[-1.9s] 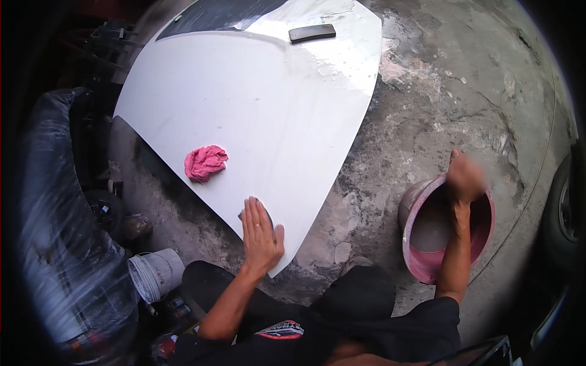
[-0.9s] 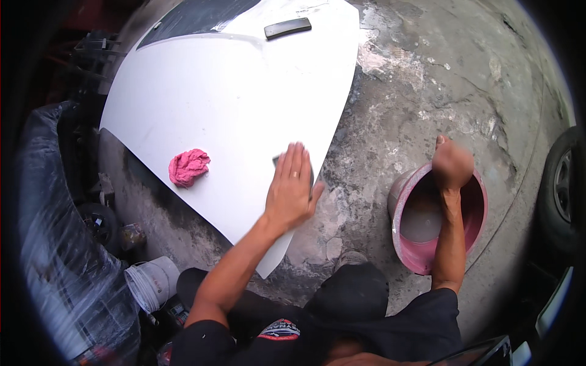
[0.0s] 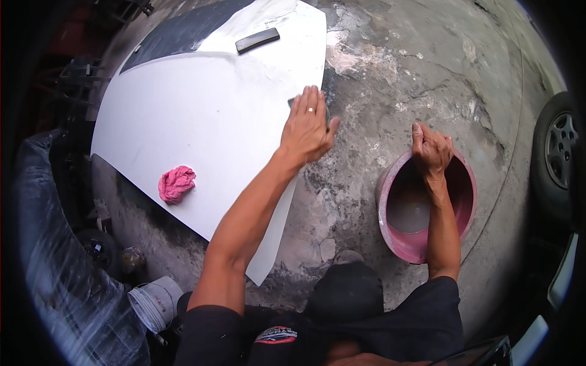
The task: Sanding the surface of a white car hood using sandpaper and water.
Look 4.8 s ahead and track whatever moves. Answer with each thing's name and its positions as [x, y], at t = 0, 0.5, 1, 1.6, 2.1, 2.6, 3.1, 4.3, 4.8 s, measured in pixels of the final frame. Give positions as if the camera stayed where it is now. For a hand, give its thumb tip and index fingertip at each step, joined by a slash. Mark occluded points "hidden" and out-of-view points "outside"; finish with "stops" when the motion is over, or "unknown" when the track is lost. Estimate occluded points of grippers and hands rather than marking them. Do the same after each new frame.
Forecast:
dark folded sandpaper: [306, 107] [252, 159] [234, 178] [275, 206] [266, 247] [233, 231] [225, 228] [253, 89] [261, 116]
left hand: [328, 136]/[311, 107] [279, 181]/[260, 151] [262, 188]/[236, 167] [300, 225]/[284, 198] [295, 244]/[278, 218] [255, 213]/[230, 196] [246, 210]/[224, 191] [276, 106]/[256, 87] [283, 125]/[265, 103]

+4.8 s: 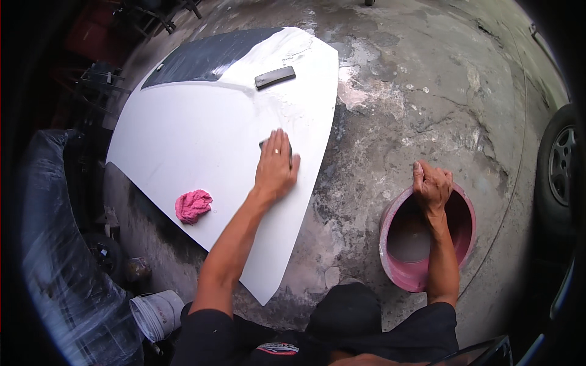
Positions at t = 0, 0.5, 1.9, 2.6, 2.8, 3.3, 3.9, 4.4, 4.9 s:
dark folded sandpaper: [276, 149] [278, 191] [304, 164] [325, 110] [287, 199] [279, 204] [265, 135] [262, 117] [283, 117]
left hand: [295, 160]/[280, 137] [304, 186]/[292, 159] [328, 166]/[318, 140] [344, 128]/[331, 106] [316, 200]/[302, 171] [300, 206]/[292, 177] [285, 138]/[265, 120] [281, 123]/[263, 109] [302, 130]/[289, 108]

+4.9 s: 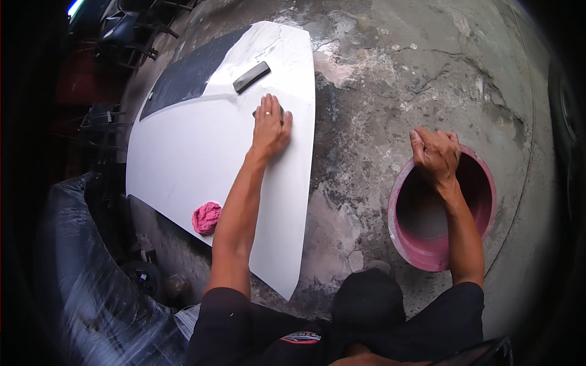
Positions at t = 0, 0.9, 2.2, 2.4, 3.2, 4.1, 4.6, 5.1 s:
dark folded sandpaper: [268, 114] [298, 115] [291, 148] [274, 271] [246, 168] [275, 172] [293, 181] [278, 246]
left hand: [289, 122]/[272, 104] [326, 124]/[308, 101] [319, 158]/[297, 135] [301, 262]/[277, 241] [267, 167]/[245, 155] [298, 185]/[279, 161] [316, 200]/[300, 172] [301, 253]/[283, 226]
right hand: [415, 134]/[418, 136] [415, 131]/[418, 136] [419, 127]/[424, 124] [420, 129]/[423, 125] [421, 129]/[423, 125] [420, 129]/[423, 129] stops

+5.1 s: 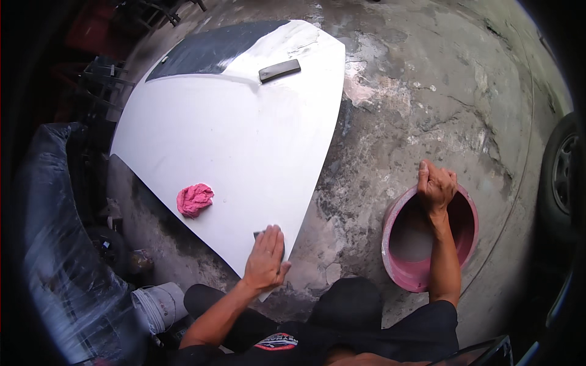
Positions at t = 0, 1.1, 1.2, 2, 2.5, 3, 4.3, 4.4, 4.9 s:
dark folded sandpaper: [268, 243] [226, 198] [228, 197] [222, 196] [216, 200] [220, 205] [210, 172] [214, 141] [336, 55]
pink plastic bucket: [430, 237] [430, 237] [430, 237] [437, 154] [441, 90] [439, 90] [426, 66] [421, 61] [423, 62]
left hand: [291, 255]/[278, 224] [242, 211]/[229, 188] [243, 210]/[231, 187] [236, 209]/[228, 188] [233, 210]/[219, 192] [236, 213]/[219, 197] [224, 185]/[208, 173] [222, 149]/[211, 141] [333, 72]/[316, 61]
right hand: [425, 165]/[426, 163] [452, 162]/[471, 155] [427, 196]/[449, 180] [401, 148]/[413, 147] [413, 121]/[432, 116] [423, 128]/[432, 118] [407, 85]/[409, 76] [408, 87]/[404, 71] [353, 63]/[333, 51]

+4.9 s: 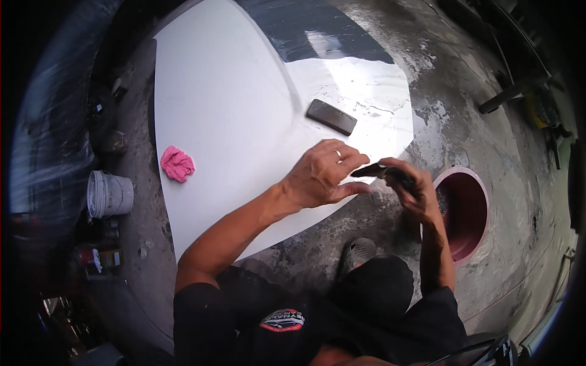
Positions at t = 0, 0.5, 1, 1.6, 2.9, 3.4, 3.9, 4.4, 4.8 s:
dark folded sandpaper: [383, 173] [437, 211] hidden hidden hidden [466, 212] [344, 183] [386, 142] [388, 139]
pink rag: [177, 164] [190, 154] [222, 144] [225, 146] [377, 130] [253, 124] [206, 137] stops
black sanding block: [331, 117] [331, 117] [337, 117] [204, 108] stops
left hand: [362, 191]/[361, 165] [203, 155]/[190, 142] [333, 130]/[335, 105] [228, 144]/[207, 127] [387, 151]/[390, 139] [259, 133]/[256, 116] [217, 132]/[210, 121] [213, 133]/[206, 122] [211, 134]/[204, 124]
right hand: [390, 189]/[387, 163] [440, 207]/[439, 200] [420, 199]/[420, 196] [428, 204]/[426, 201] [429, 203]/[431, 198] [463, 218]/[468, 211] [333, 195]/[341, 162] [372, 147]/[389, 129] [372, 144]/[389, 131]

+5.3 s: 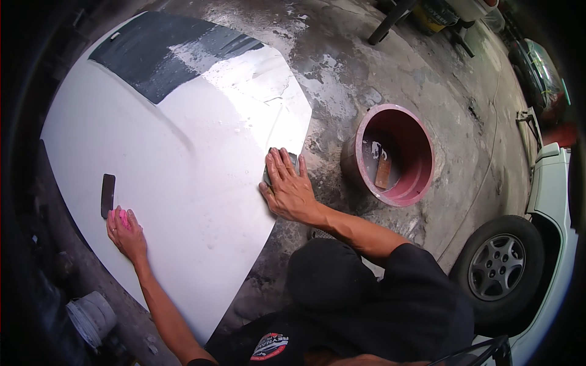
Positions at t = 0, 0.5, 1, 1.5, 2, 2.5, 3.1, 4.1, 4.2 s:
dark folded sandpaper: [281, 167] [302, 119] [299, 145] [305, 115] [282, 196] [298, 143] [287, 122] [304, 143] [302, 136]
right hand: [262, 169]/[270, 141] [287, 131]/[302, 112] [283, 144]/[299, 123] [289, 124]/[305, 108] [277, 196]/[273, 166] [291, 170]/[292, 143] [272, 141]/[282, 118] [285, 144]/[291, 121] [284, 143]/[290, 119]

